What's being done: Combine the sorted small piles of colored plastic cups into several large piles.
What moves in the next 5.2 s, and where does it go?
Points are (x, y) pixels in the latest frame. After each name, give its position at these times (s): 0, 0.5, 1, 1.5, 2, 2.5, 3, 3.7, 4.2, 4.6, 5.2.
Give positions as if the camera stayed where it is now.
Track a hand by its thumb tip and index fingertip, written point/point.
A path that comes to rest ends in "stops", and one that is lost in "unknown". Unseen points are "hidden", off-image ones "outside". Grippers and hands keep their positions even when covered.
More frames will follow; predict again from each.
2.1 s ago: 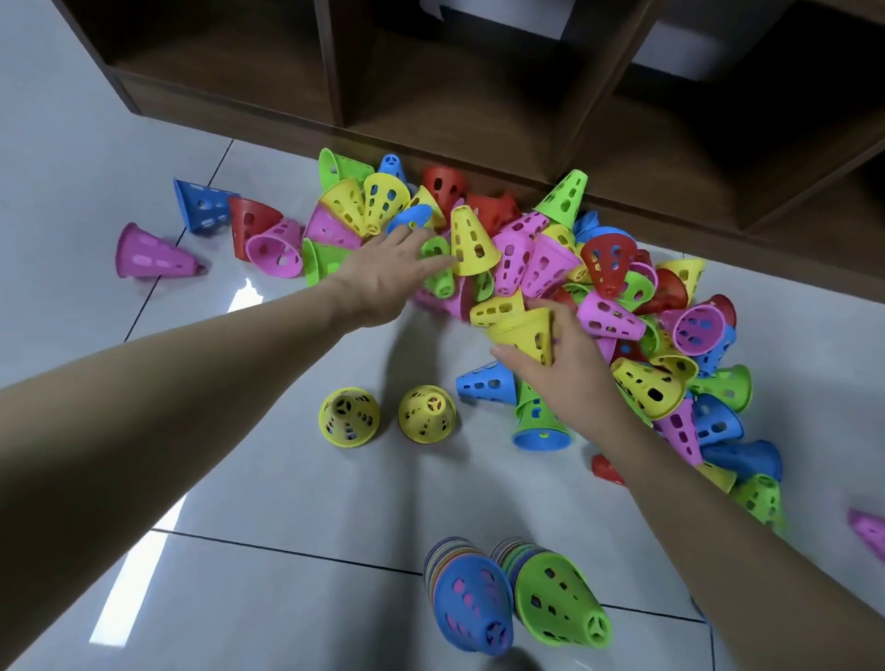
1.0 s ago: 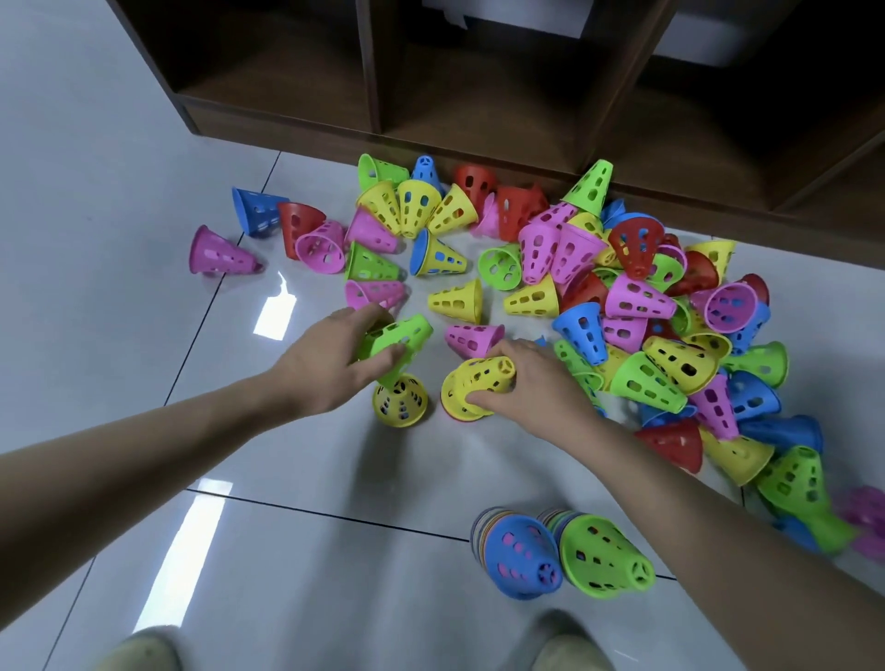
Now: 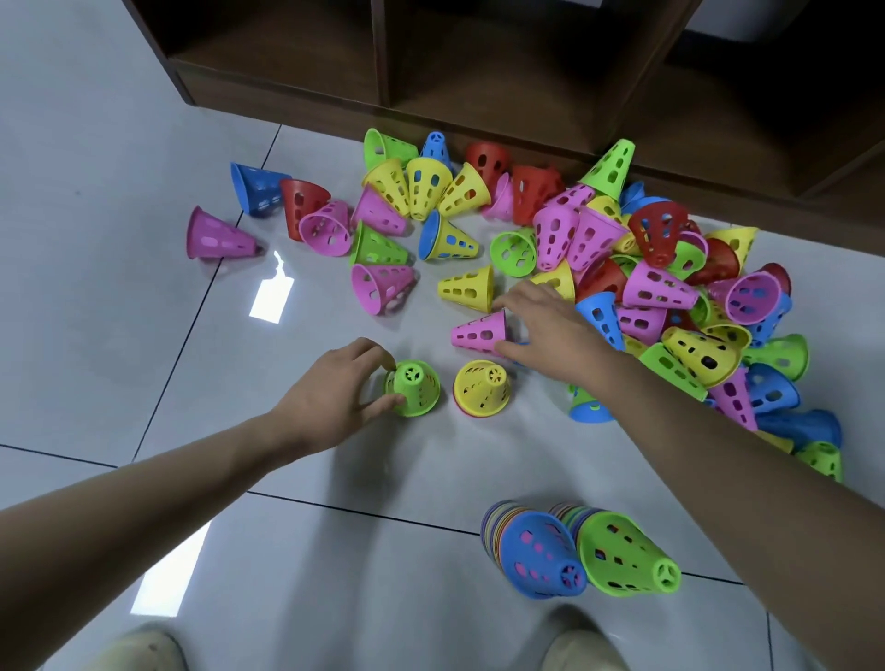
pink plastic cup: (382, 286) (391, 285) (387, 294) (396, 306) (416, 355) (413, 386) (412, 388) (412, 388) (412, 388) (412, 388) hidden
pink plastic cup: (480, 333) (486, 336) (532, 305) (506, 352) (487, 387) (492, 377) (492, 377) (492, 377) (492, 377) hidden hidden
yellow plastic cup: (467, 288) (467, 288) (467, 288) (467, 288) (467, 288) (467, 288) (467, 288) (498, 299) (439, 286) (417, 332) (420, 390)
yellow plastic cup: (555, 282) (555, 282) (555, 282) (555, 282) (555, 282) (555, 282) (532, 291) (561, 312) (511, 376) (491, 397) (480, 393)
blue plastic cup: (547, 347) (547, 347) (547, 347) (547, 347) (547, 347) (547, 347) (547, 347) (547, 347) (547, 347) (547, 347) (525, 366)
left hand: (402, 397)/(389, 373) (392, 317)/(373, 265) (404, 308)/(357, 299) (412, 322)/(373, 324) (427, 388)/(413, 342) (399, 402)/(410, 367) (444, 314)/(452, 255) (494, 329)/(505, 266) (445, 314)/(439, 259) (401, 358)/(415, 306) (419, 415)/(427, 368)
right hand: (495, 346)/(497, 307) (484, 352)/(496, 310) (506, 326)/(535, 313) (478, 378)/(497, 333) (482, 409)/(483, 366) (537, 326)/(533, 295) (544, 301)/(536, 280) (550, 310)/(558, 291) (506, 396)/(508, 363) (494, 415)/(491, 376) (530, 382)/(531, 354)

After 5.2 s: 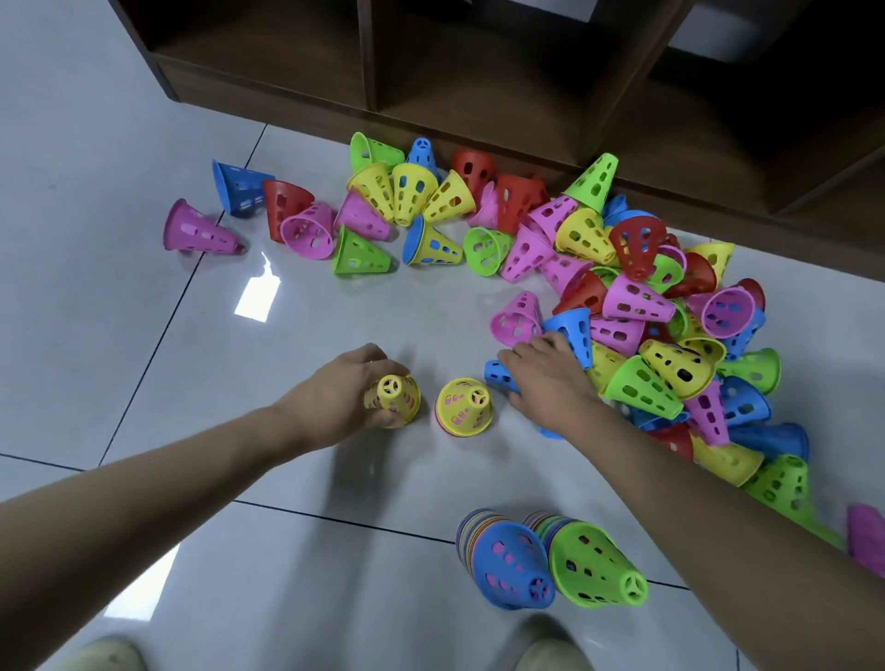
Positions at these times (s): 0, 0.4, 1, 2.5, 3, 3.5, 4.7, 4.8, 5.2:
blue plastic cup: (503, 375) (529, 351) (464, 397) (447, 401) (447, 401) (447, 401) hidden hidden hidden
green plastic cup: (359, 255) (359, 255) (369, 259) (404, 396) (404, 396) (404, 396) hidden hidden hidden
pink plastic cup: (308, 231) (308, 231) (308, 231) (315, 235) (320, 293) (382, 325) (406, 403) stops
green plastic cup: (563, 364) (563, 364) (563, 364) (524, 320) (475, 365) (469, 409) (460, 418) stops
green plastic cup: (571, 393) (571, 393) (571, 393) (571, 393) (571, 393) (571, 393) (515, 372) (517, 372) (520, 351)
left hand: (396, 422)/(406, 375) (413, 426)/(411, 376) (348, 282)/(360, 220) (330, 260)/(299, 225) (344, 296)/(297, 301) (398, 361)/(379, 329) (412, 417)/(419, 373) (395, 416)/(414, 371) (349, 348)/(365, 334)
right hand: (509, 390)/(511, 363) (506, 360)/(520, 323) (467, 419)/(467, 382) (510, 338)/(528, 328) (465, 397)/(481, 352) (464, 432)/(471, 388) (509, 386)/(534, 366) (511, 383)/(534, 366) (501, 362)/(522, 338)

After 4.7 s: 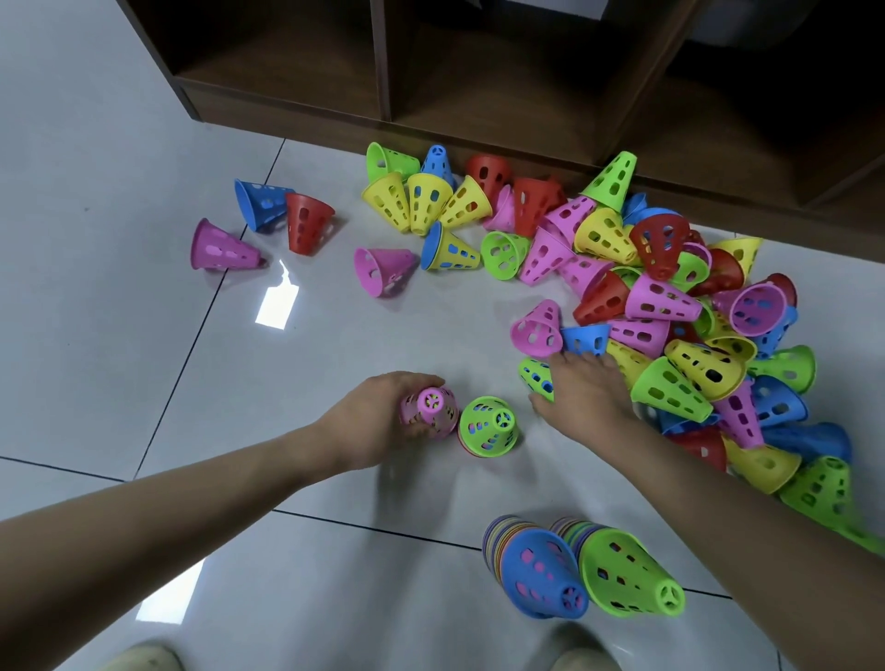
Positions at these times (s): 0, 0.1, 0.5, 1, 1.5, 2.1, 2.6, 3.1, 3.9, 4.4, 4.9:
green plastic cup: (538, 376) (540, 377) (542, 355) (510, 405) (487, 424) (487, 426) (487, 426) hidden hidden hidden hidden
blue plastic cup: (542, 406) (542, 406) (542, 406) (542, 406) (538, 407) (535, 407) (548, 395) (489, 424) stops
pink plastic cup: (384, 270) (384, 270) (384, 270) (402, 274) (391, 317) (407, 364) (428, 412) (419, 385) stops
red plastic cup: (308, 223) (308, 223) (308, 223) (308, 223) (308, 223) (308, 223) (308, 223) (308, 223) (309, 214) (339, 244) (380, 273)
left hand: (435, 424)/(442, 380) (419, 424)/(437, 378) (371, 357)/(386, 342) (410, 290)/(404, 255) (391, 335)/(365, 321) (421, 390)/(405, 333) (446, 429)/(436, 391) (428, 401)/(416, 359) (310, 242)/(291, 182) (355, 259)/(334, 232) (387, 287)/(375, 246)
right hand: (532, 391)/(556, 369) (534, 387)/(557, 370) (524, 367)/(544, 342) (495, 428)/(502, 380) (487, 454)/(490, 410) (528, 431)/(532, 391) (545, 394)/(554, 384) (490, 432)/(501, 404) (512, 409)/(508, 392) (544, 408)/(535, 392) (565, 363)/(572, 346)

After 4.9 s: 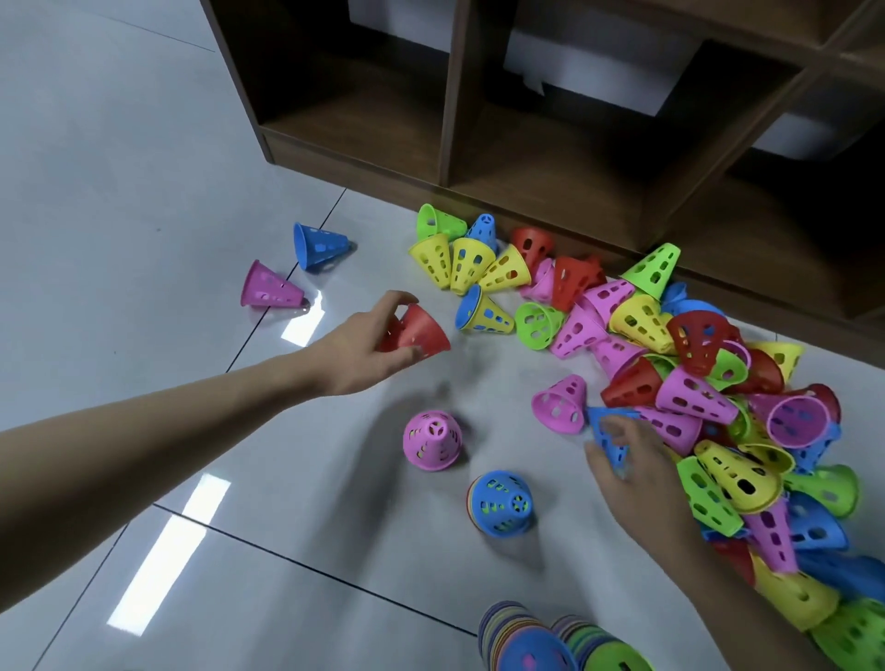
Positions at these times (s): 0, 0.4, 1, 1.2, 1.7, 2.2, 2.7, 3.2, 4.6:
red plastic cup: (418, 333) (440, 403) (429, 433) (425, 432) (422, 429) (426, 436) (426, 436) (426, 436) hidden
pink plastic cup: (560, 404) (539, 393) (555, 438) (560, 440) (508, 495) (499, 506) (499, 505) (499, 505) hidden
pink plastic cup: (270, 288) (270, 288) (270, 288) (270, 288) (270, 288) (293, 305) (317, 322) (431, 406) (429, 438)
blue plastic cup: (610, 432) (610, 432) (610, 432) (610, 432) (610, 432) (610, 432) (589, 473) (609, 463) (499, 494)
left hand: (422, 349)/(416, 306) (448, 422)/(465, 361) (438, 456)/(434, 407) (431, 451)/(429, 400) (417, 458)/(421, 402) (298, 325)/(313, 274) (342, 335)/(301, 334) (449, 422)/(441, 377) (434, 456)/(435, 406)
right hand: (589, 449)/(598, 432) (530, 383)/(550, 371) (544, 451)/(567, 441) (546, 434)/(558, 429) (506, 514)/(524, 478) (490, 553)/(495, 487) (567, 512)/(572, 449) (605, 488)/(621, 439) (491, 510)/(501, 472)

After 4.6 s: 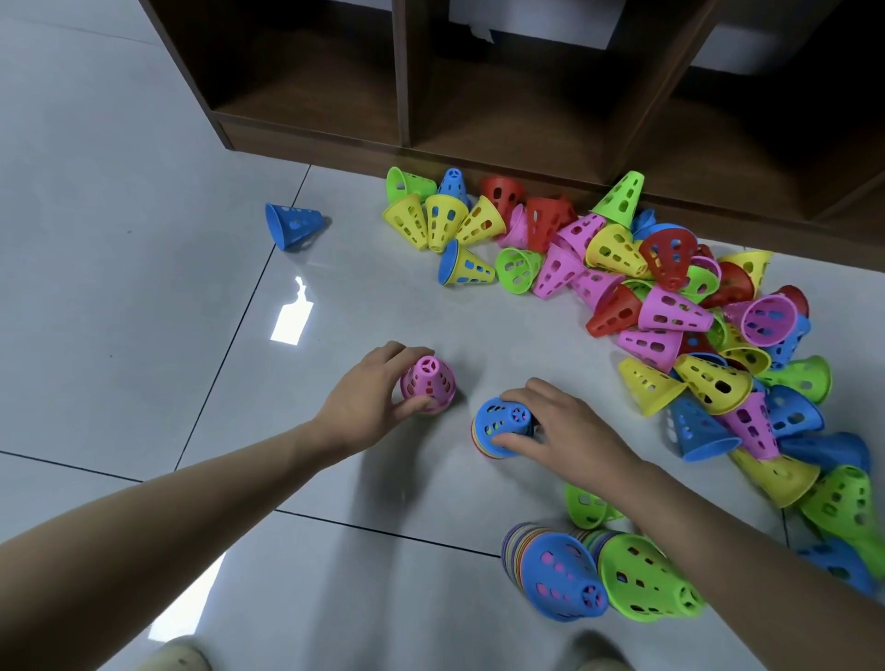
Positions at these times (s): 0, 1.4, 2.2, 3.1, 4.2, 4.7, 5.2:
pink plastic cup: (429, 383) (428, 359) hidden hidden hidden hidden hidden
blue plastic cup: (502, 426) (504, 377) (504, 377) (504, 377) hidden hidden hidden
blue plastic cup: (292, 226) (338, 278) (435, 354) (432, 360) (465, 388) stops
green plastic cup: (589, 506) (589, 506) (590, 493) (587, 388) (536, 380) stops
left hand: (436, 399)/(430, 355) (351, 289)/(341, 276) (452, 359)/(439, 331) (442, 367)/(434, 341) (443, 358)/(460, 316) (458, 299)/(467, 249) (468, 294)/(456, 257)
right hand: (496, 438)/(501, 405) (559, 404)/(560, 377) (579, 506)/(603, 473) (575, 358)/(593, 385) (529, 390)/(544, 356) (574, 412)/(584, 370) (606, 390)/(617, 375)

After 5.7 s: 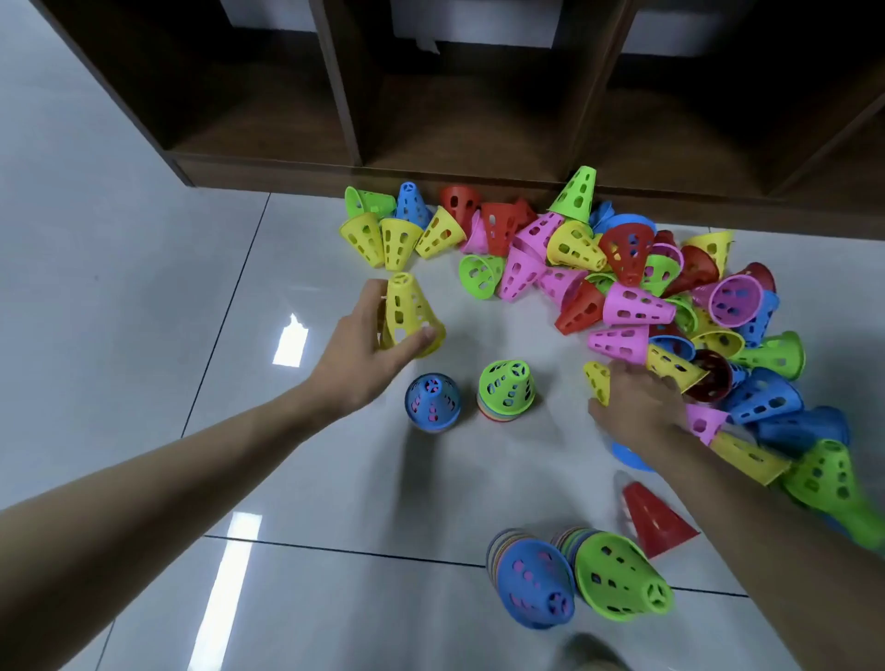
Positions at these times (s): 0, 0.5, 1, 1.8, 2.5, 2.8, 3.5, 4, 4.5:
yellow plastic cup: (409, 314) (428, 416) (424, 427) (424, 427) (424, 427) hidden hidden hidden hidden
blue plastic cup: (407, 274) (407, 274) (353, 374) (375, 436) (416, 381) (434, 408) (436, 407) (441, 408) (496, 412)
yellow plastic cup: (599, 382) (549, 379) (519, 378) (498, 409) (498, 409) (498, 409) (498, 409) hidden hidden
blue plastic cup: (629, 455) (629, 455) (629, 455) (629, 455) (637, 454) (627, 443) (514, 377) (507, 396) (554, 402)
left hand: (432, 327)/(407, 305) (427, 414)/(427, 375) (345, 395)/(343, 383) (371, 445)/(372, 412) (416, 401)/(404, 364) (437, 419)/(430, 393) (441, 418)/(432, 395) (450, 417)/(439, 394) (507, 429)/(496, 394)
right hand: (594, 394)/(619, 365) (524, 368)/(539, 332) (511, 362)/(526, 336) (602, 413)/(620, 392) (606, 430)/(656, 425) (599, 425)/(646, 412) (504, 390)/(514, 340) (508, 409)/(507, 369) (601, 435)/(619, 387)

